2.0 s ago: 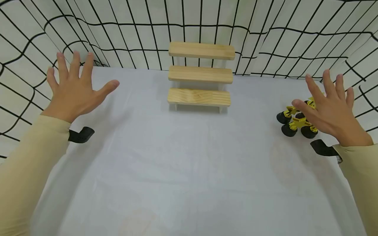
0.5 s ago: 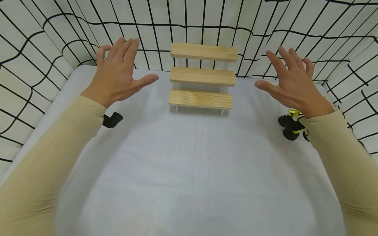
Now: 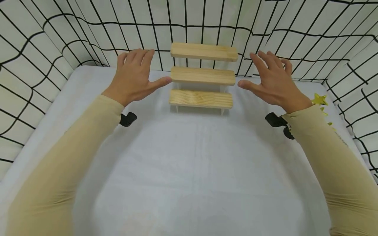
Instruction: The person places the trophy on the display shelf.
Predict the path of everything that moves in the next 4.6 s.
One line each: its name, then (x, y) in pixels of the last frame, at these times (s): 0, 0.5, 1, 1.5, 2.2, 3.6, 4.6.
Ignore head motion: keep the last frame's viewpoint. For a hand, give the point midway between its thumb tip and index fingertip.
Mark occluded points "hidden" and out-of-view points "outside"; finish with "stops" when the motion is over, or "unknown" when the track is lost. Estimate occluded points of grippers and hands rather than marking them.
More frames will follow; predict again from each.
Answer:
three-tier wooden display shelf: (203, 77) (203, 77) (203, 77) (203, 76) (202, 75) (202, 80) (202, 96)
left hand: (155, 66) (166, 71) (171, 78) (175, 80) (174, 80) (174, 85) (171, 102)
right hand: (237, 68) (227, 72) (218, 76) (215, 82) (213, 83) (215, 88) (217, 105)

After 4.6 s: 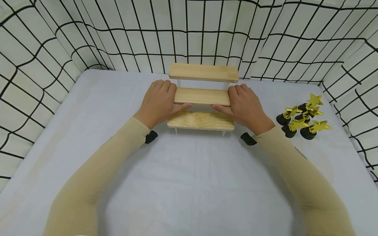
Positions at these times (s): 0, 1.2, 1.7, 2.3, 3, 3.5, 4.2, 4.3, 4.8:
three-tier wooden display shelf: (202, 96) (204, 106) stops
left hand: (173, 102) (174, 111) stops
right hand: (216, 105) (223, 105) (260, 100) (313, 89) (333, 97) (324, 106) (309, 108) stops

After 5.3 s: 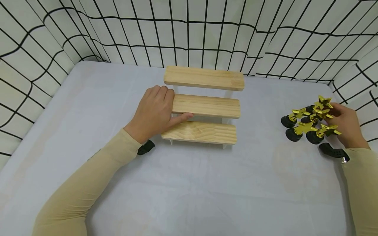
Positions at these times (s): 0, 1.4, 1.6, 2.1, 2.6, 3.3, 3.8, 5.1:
gold star trophy with black base: (320, 106) (333, 111) (332, 111) (333, 111) (333, 112) (333, 112) (336, 110) (362, 101)
right hand: (315, 109) (318, 112) (318, 112) (316, 112) (316, 113) (315, 114) (319, 113) (348, 99)

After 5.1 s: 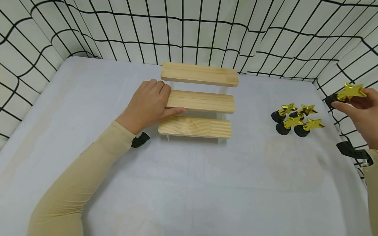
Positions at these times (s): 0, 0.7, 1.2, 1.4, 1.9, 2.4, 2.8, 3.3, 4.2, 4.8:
gold star trophy with black base: (344, 96) (323, 95) (298, 98) (291, 100) (277, 106) (264, 111) (255, 115) (249, 118) (221, 126) (204, 130)
right hand: (331, 96) (311, 95) (287, 103) (280, 105) (267, 111) (255, 116) (247, 121) (240, 124) (213, 132) (198, 136)

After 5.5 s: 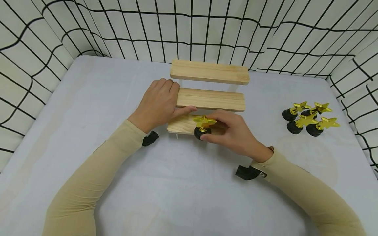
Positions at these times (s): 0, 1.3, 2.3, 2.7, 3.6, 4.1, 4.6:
gold star trophy with black base: (203, 127) (195, 123) (192, 122) (189, 122) stops
right hand: (195, 131) (190, 125) (187, 123) (184, 124) (184, 122) (202, 122) (236, 111)

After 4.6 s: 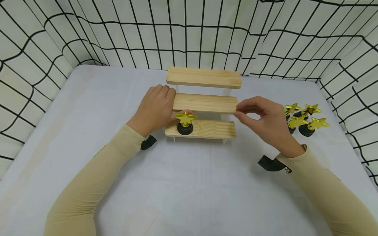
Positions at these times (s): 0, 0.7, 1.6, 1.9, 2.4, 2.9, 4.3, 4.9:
right hand: (230, 113) (295, 89) (324, 94) (323, 101) (311, 116) (302, 123) (299, 126) (302, 124)

